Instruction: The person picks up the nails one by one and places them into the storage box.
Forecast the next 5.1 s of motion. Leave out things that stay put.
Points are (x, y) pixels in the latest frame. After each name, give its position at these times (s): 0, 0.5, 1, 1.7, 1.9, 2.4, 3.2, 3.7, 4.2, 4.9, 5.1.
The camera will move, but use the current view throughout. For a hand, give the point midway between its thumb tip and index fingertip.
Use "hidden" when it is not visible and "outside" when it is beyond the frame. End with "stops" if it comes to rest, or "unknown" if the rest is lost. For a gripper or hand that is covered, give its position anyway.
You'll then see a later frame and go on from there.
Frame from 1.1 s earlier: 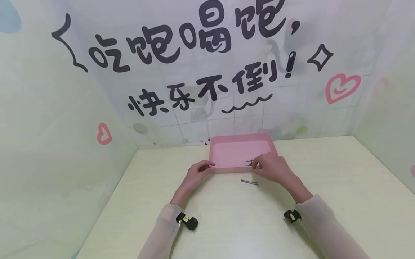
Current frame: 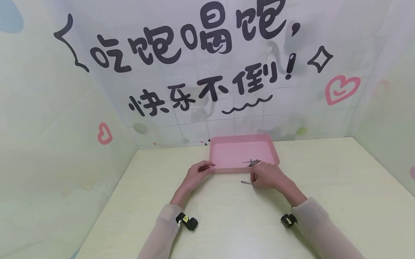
thin dark metal nail: (249, 182) (249, 183) (249, 183) (249, 181) (248, 181) (248, 178) (249, 171) (252, 164) (254, 158) hidden hidden
right hand: (249, 183) (250, 183) (249, 182) (248, 181) (247, 180) (247, 178) (247, 172) (248, 166) (253, 160) (249, 166) (248, 172)

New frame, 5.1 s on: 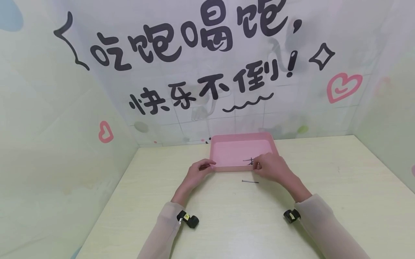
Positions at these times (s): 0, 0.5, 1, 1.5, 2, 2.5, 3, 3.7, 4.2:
right hand: (249, 170) (249, 181) (251, 181) (252, 181) (251, 181) (251, 181) (249, 180) (248, 177) (248, 177)

